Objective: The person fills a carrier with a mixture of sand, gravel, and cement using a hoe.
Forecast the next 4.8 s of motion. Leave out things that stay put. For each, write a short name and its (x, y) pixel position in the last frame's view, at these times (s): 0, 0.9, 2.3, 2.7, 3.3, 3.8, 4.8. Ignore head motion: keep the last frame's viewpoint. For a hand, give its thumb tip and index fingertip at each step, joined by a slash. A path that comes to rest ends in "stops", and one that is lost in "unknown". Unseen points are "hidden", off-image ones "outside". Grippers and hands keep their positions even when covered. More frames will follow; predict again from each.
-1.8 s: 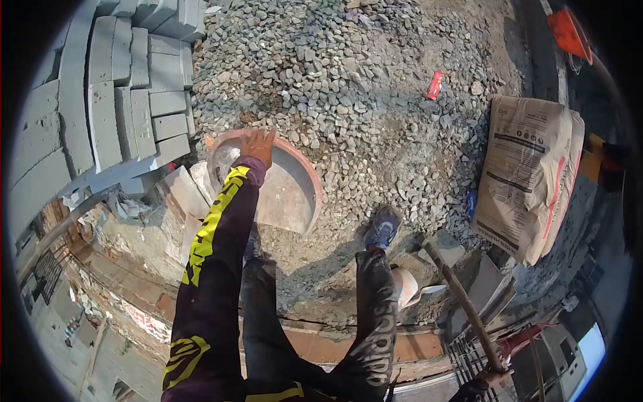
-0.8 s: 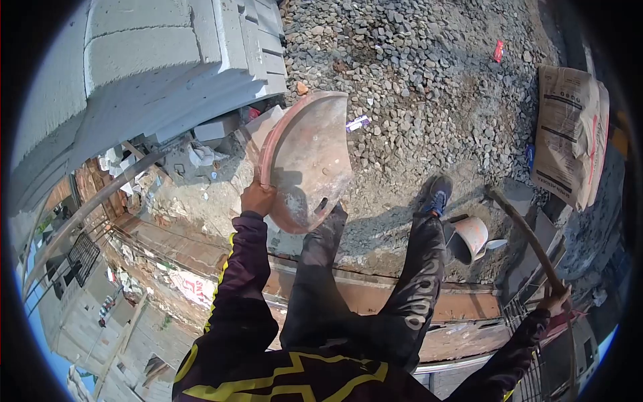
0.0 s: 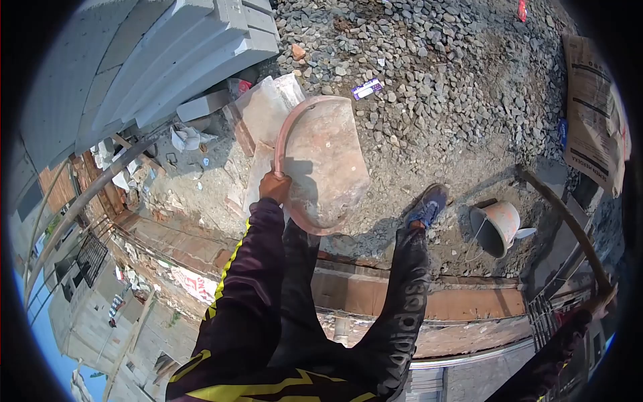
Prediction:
reddish plastic scoop carrier: (321, 164) (324, 161) (337, 173) stops
wooden-handled hoe: (569, 219) (565, 205) (516, 220) (510, 224) (466, 187) (331, 235) (462, 214)
left hand: (287, 176)/(283, 178) (287, 177)/(281, 164) (456, 292)/(453, 277) (424, 247)/(425, 236) (385, 257)/(382, 243) (239, 313)/(236, 301) (379, 267)/(379, 252)

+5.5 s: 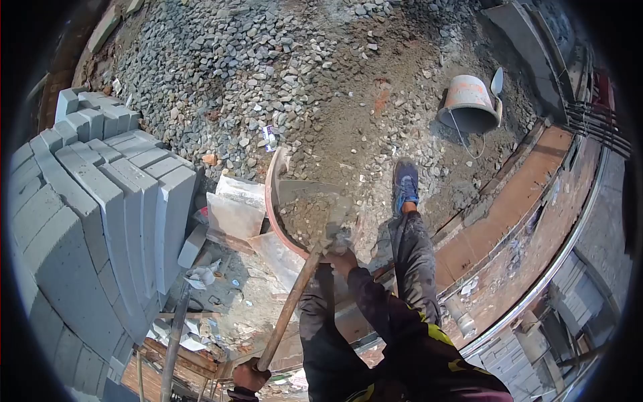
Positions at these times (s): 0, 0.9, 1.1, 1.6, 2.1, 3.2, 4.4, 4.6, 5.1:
wooden-handled hoe: (306, 271) (317, 264) (316, 275) (313, 286) (332, 269) (352, 242) (341, 150) (335, 193) (379, 189)
gray bucket with wire handle: (469, 105) (433, 168) (456, 98) hidden hidden hidden hidden hidden hidden
left hand: (271, 372)/(264, 364) (282, 345)/(269, 330) (283, 345)/(271, 330) (293, 363)/(279, 350) (289, 365)/(285, 357) (304, 343)/(300, 327) (340, 270)/(332, 257) (320, 306)/(311, 293) (336, 305)/(327, 295)
right hand: (336, 250)/(343, 247) (482, 140)/(473, 136) (520, 32)/(508, 29) (383, 176)/(394, 183) (322, 268)/(322, 271) (353, 228)/(356, 231) (335, 139)/(338, 143) (332, 179)/(334, 182) (372, 180)/(371, 182)

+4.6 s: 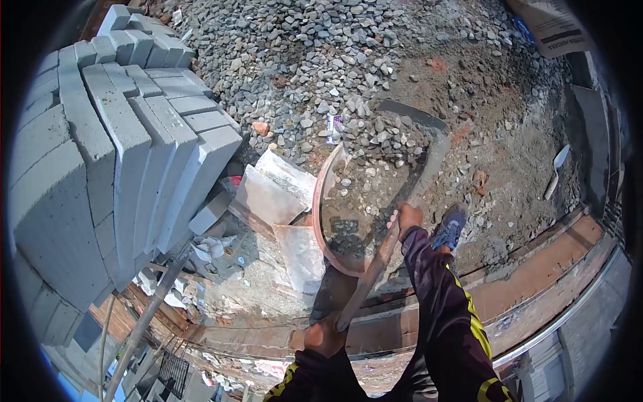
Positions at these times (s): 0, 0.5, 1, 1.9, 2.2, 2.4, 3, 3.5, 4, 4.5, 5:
wooden-handled hoe: (400, 221) (456, 233) (487, 175) (426, 274) (544, 176) (529, 186) (397, 265) (345, 331) (407, 114) (415, 194) (357, 302)
left hand: (345, 332)/(340, 316) (364, 336)/(359, 324) (438, 281)/(433, 261) (333, 367)/(329, 355) (495, 235)/(498, 217) (493, 249)/(495, 227) (330, 344)/(329, 323) (307, 395)/(303, 379) (430, 227)/(421, 224) (417, 316)/(408, 306) (307, 374)/(303, 366)
right hand: (398, 203)/(398, 206) (440, 220)/(438, 222) (481, 150)/(480, 153) (411, 262)/(410, 263) (546, 153)/(542, 155) (533, 158)/(528, 159) (405, 226)/(403, 231) (357, 289)/(361, 287) (384, 90)/(390, 91) (407, 183)/(415, 182) (372, 274)/(372, 276)

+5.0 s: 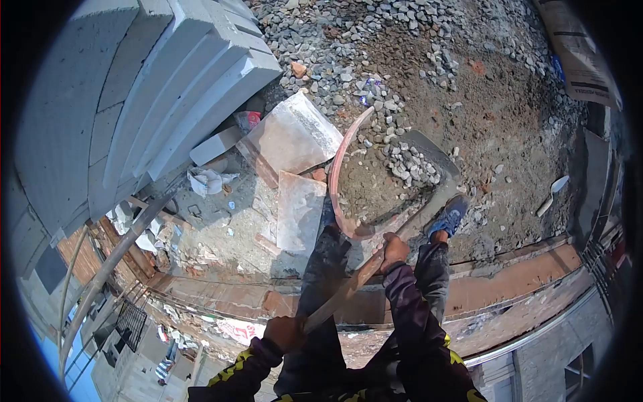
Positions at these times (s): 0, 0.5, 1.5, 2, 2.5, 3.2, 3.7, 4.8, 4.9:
wooden-handled hoe: (387, 251) (460, 121) (392, 247) (400, 217) outside outside stops
left hand: (306, 334)/(302, 324) (416, 232)/(406, 220) (315, 328)/(310, 315) (321, 353)/(313, 334) outside (360, 143)/(342, 128) (367, 140)/(348, 148) unknown
right hand: (386, 234)/(384, 237) (453, 100)/(456, 102) (395, 224)/(391, 228) (378, 199)/(389, 189) (406, 236)/(408, 236) (401, 216)/(399, 213) (420, 204)/(409, 206) unknown

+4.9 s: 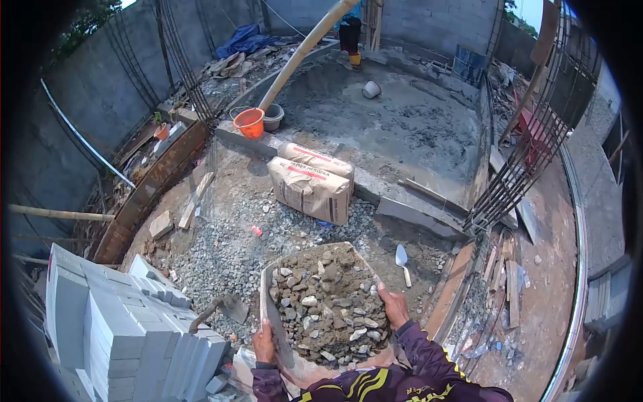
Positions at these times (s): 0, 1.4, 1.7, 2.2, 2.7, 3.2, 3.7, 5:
reddish plastic scoop carrier: (327, 315) (406, 136) (389, 156) (347, 189) (313, 269) (318, 319) (305, 327) (301, 317)
left hand: (263, 319)/(272, 336) (373, 105)/(374, 110) (350, 129)/(355, 133) (301, 205)/(307, 202) (287, 309)/(289, 304) (281, 338)/(284, 336) (268, 334)/(269, 335) (235, 338)/(241, 339)
right hand: (380, 287)/(379, 303) (445, 124)/(441, 127) (430, 134)/(426, 138) (371, 140)/(373, 148) (303, 221)/(309, 222) (335, 286)/(335, 285) (312, 306)/(312, 307) (311, 291)/(313, 286)

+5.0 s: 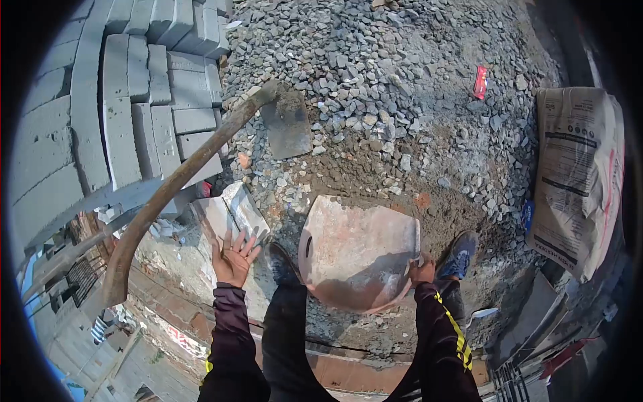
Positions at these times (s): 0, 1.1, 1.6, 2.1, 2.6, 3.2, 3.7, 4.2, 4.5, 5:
wooden-handled hoe: (199, 159) (469, 106) (485, 134) (407, 246) (532, 62) (459, 191) (420, 272) (445, 96) (423, 167) (420, 294)
left hand: (219, 243)/(233, 232) (393, 328)/(381, 308) (400, 301)/(391, 280) (357, 389)/(351, 382) (496, 208)/(484, 194) (379, 342)/(374, 325) outside/(354, 399) (410, 245)/(400, 233) (385, 340)/(377, 324) outside
right hand: (413, 259)/(423, 255) (419, 79)/(438, 86) (476, 96)/(478, 106) (391, 238)/(400, 235) (521, 9)/(528, 22) (458, 168)/(460, 176) (410, 264)/(422, 252) (440, 40)/(451, 48) (416, 128)/(426, 130) (406, 292)/(418, 276)

